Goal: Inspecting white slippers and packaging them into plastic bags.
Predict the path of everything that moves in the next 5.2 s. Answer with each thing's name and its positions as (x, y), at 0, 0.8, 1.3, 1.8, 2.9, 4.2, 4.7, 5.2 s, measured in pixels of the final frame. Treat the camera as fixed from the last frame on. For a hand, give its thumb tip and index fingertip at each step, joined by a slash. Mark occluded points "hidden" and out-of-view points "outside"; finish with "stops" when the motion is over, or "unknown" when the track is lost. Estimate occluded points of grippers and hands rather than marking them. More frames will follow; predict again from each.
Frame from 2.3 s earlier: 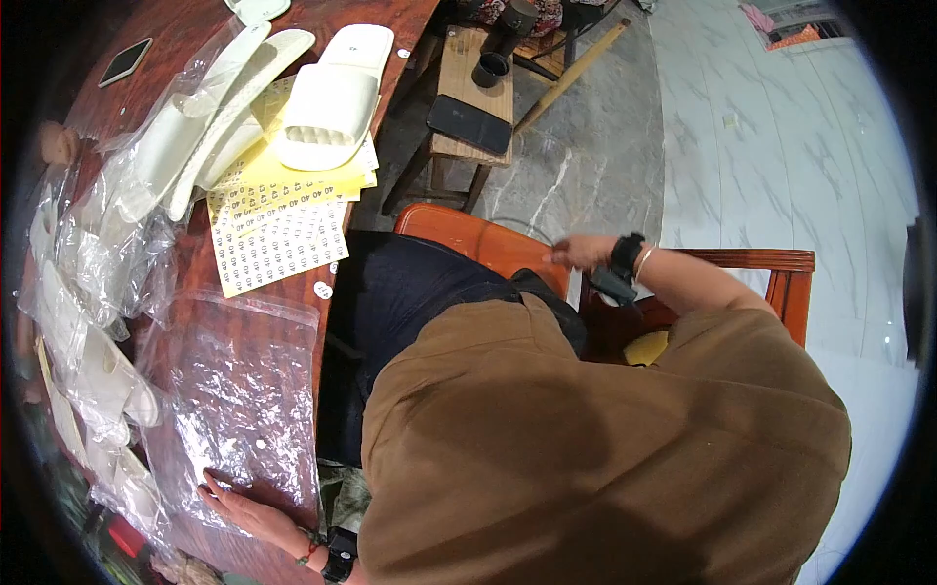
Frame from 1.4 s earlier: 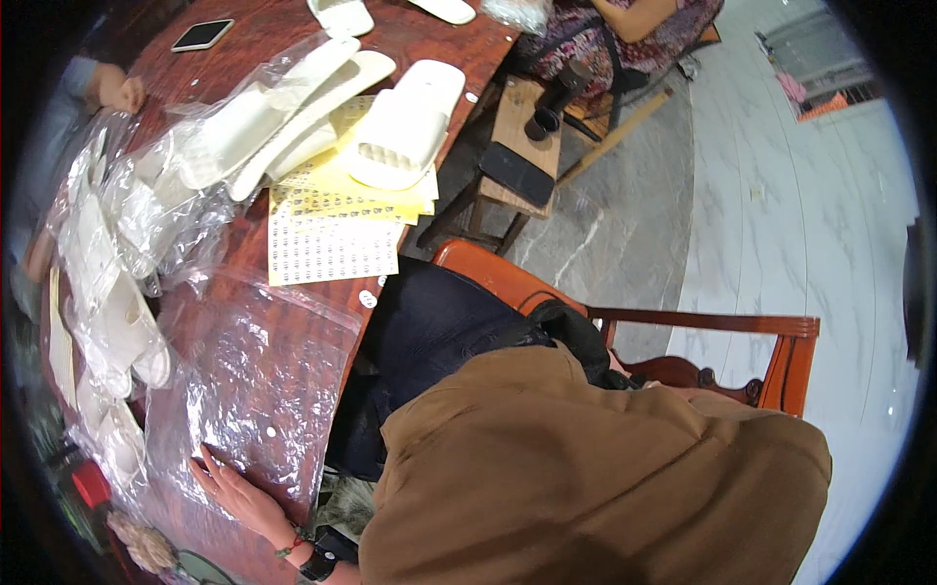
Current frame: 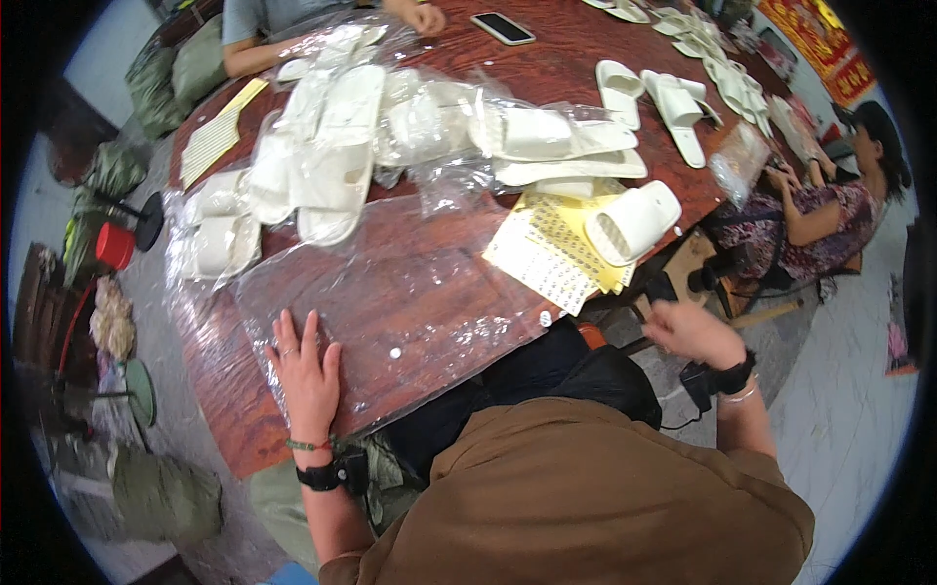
clear plastic bag: (388, 307) (399, 334) (391, 320) (394, 327) (394, 327) (394, 327) hidden hidden
clear plastic slipper bag: (542, 146) (542, 146) (542, 146) (542, 144) (393, 145) (396, 300) (387, 311) (373, 310)
pair of white slippers: (556, 149) (556, 149) (556, 149) (552, 147) (457, 128) (406, 297) (398, 310) (385, 309)
left hand: (331, 348)/(310, 316) (362, 356)/(342, 307) (395, 371)/(348, 301) (395, 369)/(347, 300) (396, 363)/(350, 295) (361, 346)/(345, 311) (411, 330)/(413, 276) (392, 355)/(403, 298)

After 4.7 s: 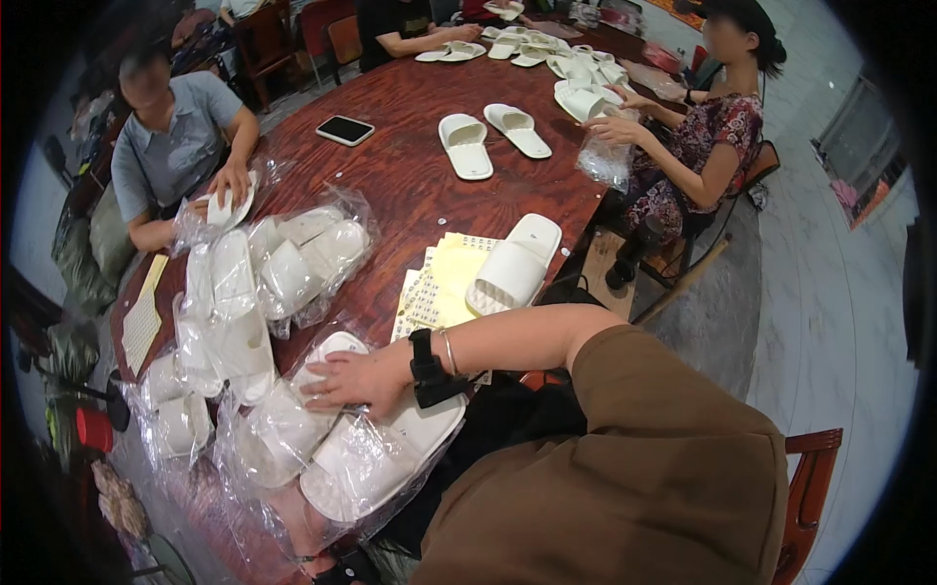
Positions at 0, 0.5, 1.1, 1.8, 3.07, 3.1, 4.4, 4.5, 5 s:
clear plastic slipper bag: (334, 436) (323, 439) (317, 450) (314, 462) (336, 454) (337, 453) (329, 444) (334, 438) (334, 448)
pair of white slippers: (344, 431) (333, 434) (327, 448) (332, 445) (367, 429) (369, 426) (396, 407) (396, 409) (406, 410)
left hand: (352, 450)/(333, 406) (342, 476)/(332, 427) (278, 488)/(271, 438) (210, 499)/(217, 454) (264, 469)/(255, 475) (268, 468)/(255, 474) (255, 465)/(220, 454) (248, 454)/(233, 458) (236, 455)/(242, 472)
right hand: (368, 420)/(305, 407) (351, 423)/(321, 427) (358, 444)/(298, 444) (355, 441)/(317, 448) (390, 411)/(374, 415) (393, 409)/(378, 412) (417, 399)/(378, 419) (417, 407)/(373, 428) (429, 404)/(393, 413)

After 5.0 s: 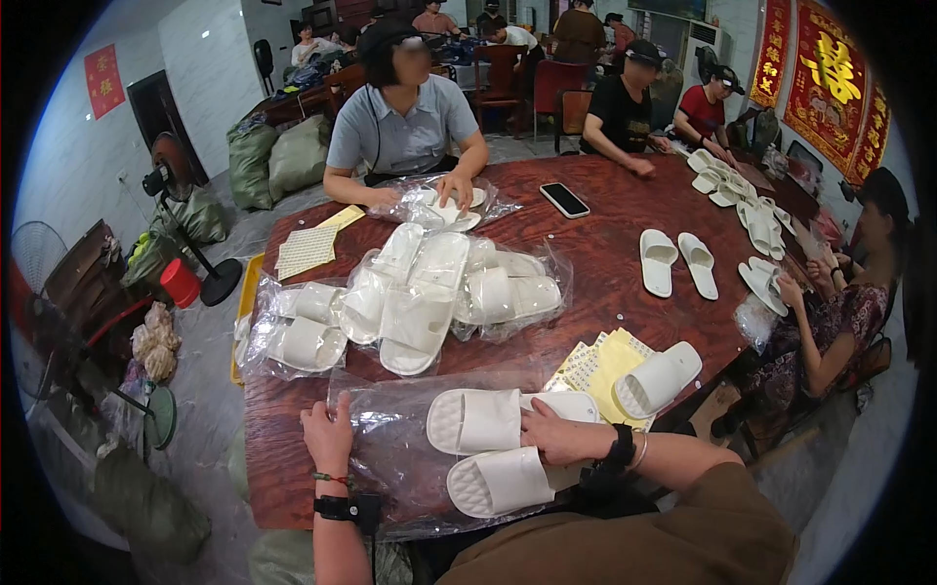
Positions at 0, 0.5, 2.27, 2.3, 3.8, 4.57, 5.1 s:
pair of white slippers: (512, 450) (563, 390) (427, 455) (426, 450) stops
left hand: (340, 400)/(331, 415) (332, 401)/(322, 411) (432, 457)/(392, 404) (433, 456)/(390, 404) (422, 459)/(410, 406) stops
right hand: (536, 455)/(502, 447) (567, 414)/(545, 394) (442, 455)/(418, 422) (444, 451)/(419, 421) (500, 404)/(495, 404) (460, 399)/(457, 393) (451, 399)/(449, 396)

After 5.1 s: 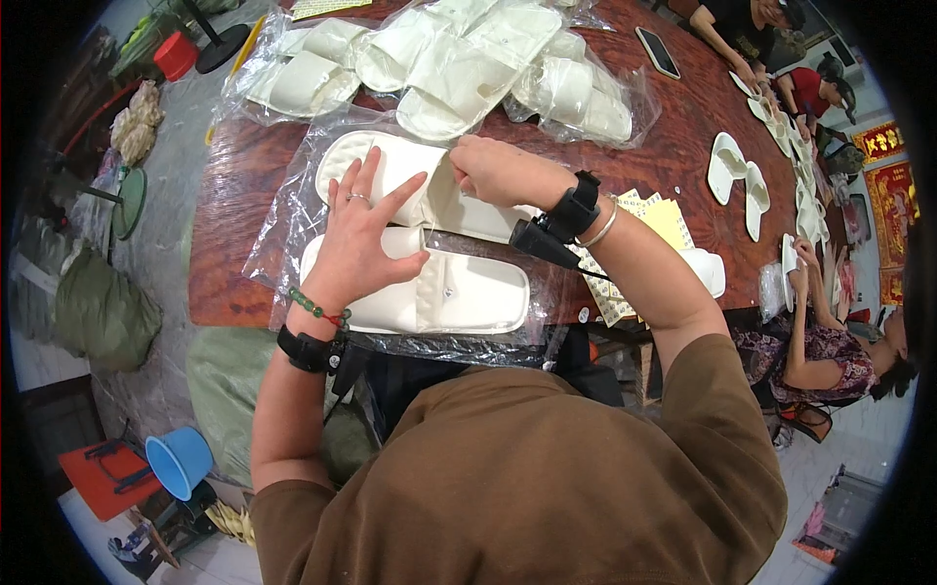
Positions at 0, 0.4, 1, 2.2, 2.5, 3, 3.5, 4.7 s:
right hand: (469, 187)/(468, 183) (463, 186)/(461, 179) (451, 187)/(446, 175) (465, 206)/(461, 191) (454, 295)/(449, 281) (452, 287)/(450, 283) (503, 287)/(502, 281) (518, 300)/(515, 274)

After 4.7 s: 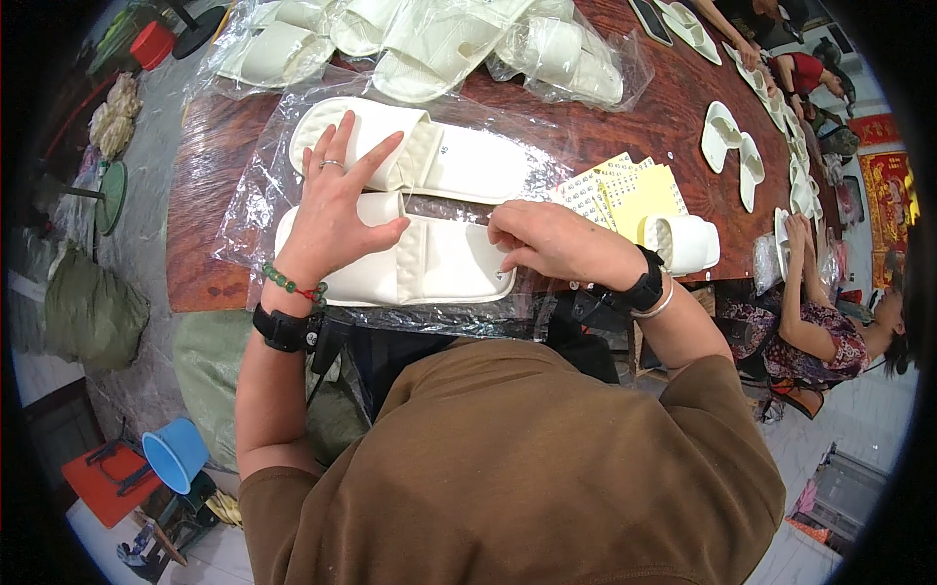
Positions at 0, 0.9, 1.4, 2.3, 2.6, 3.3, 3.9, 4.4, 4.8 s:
pair of white slippers: (406, 205) (401, 201) (437, 188) (759, 148) (765, 169) stops
clear plastic slipper bag: (432, 41) (432, 41) (432, 41) (432, 41) (432, 41) (432, 21) (473, 22) (406, 193) (419, 202)
pair of white slippers: (432, 41) (432, 41) (432, 41) (432, 41) (432, 41) (432, 21) (461, 22) (395, 191) (408, 197)
right hand: (506, 268)/(502, 241) (411, 226)/(408, 187) (429, 188)/(422, 183) (738, 155)/(747, 155) (704, 109)/(704, 99) (456, 66)/(461, 18) (475, 97)/(563, 73) (506, 189)/(508, 176) (549, 188)/(578, 184)

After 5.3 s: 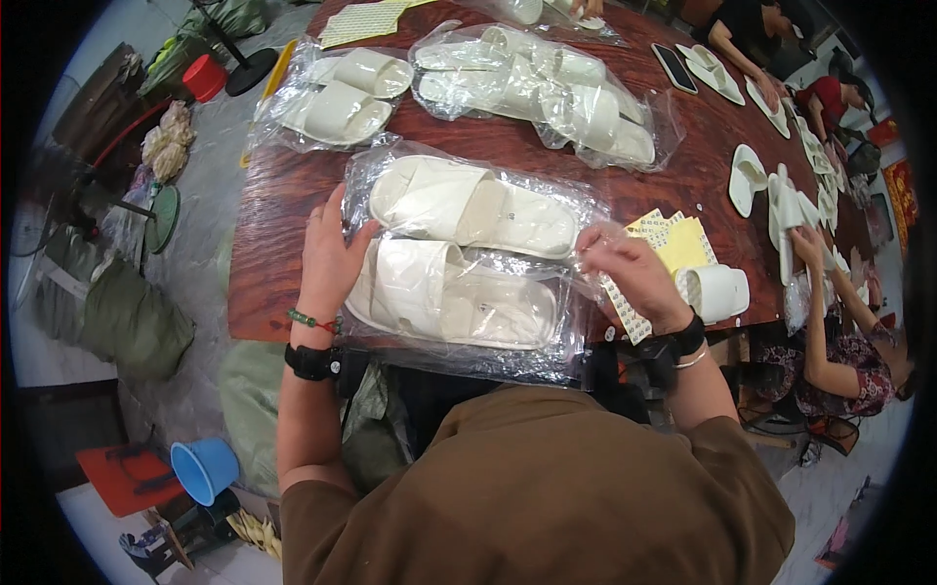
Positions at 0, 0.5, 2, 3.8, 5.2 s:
pair of white slippers: (461, 252) (462, 251) (429, 255) (732, 228) (465, 258)
left hand: (367, 227)/(342, 188) (360, 231)/(340, 197) (334, 167)/(341, 183) (416, 283)/(390, 209) unknown
right hand: (593, 256)/(578, 266) (535, 326)/(500, 266) (442, 268)/(430, 245) (740, 248)/(730, 222) (488, 281)/(477, 233)

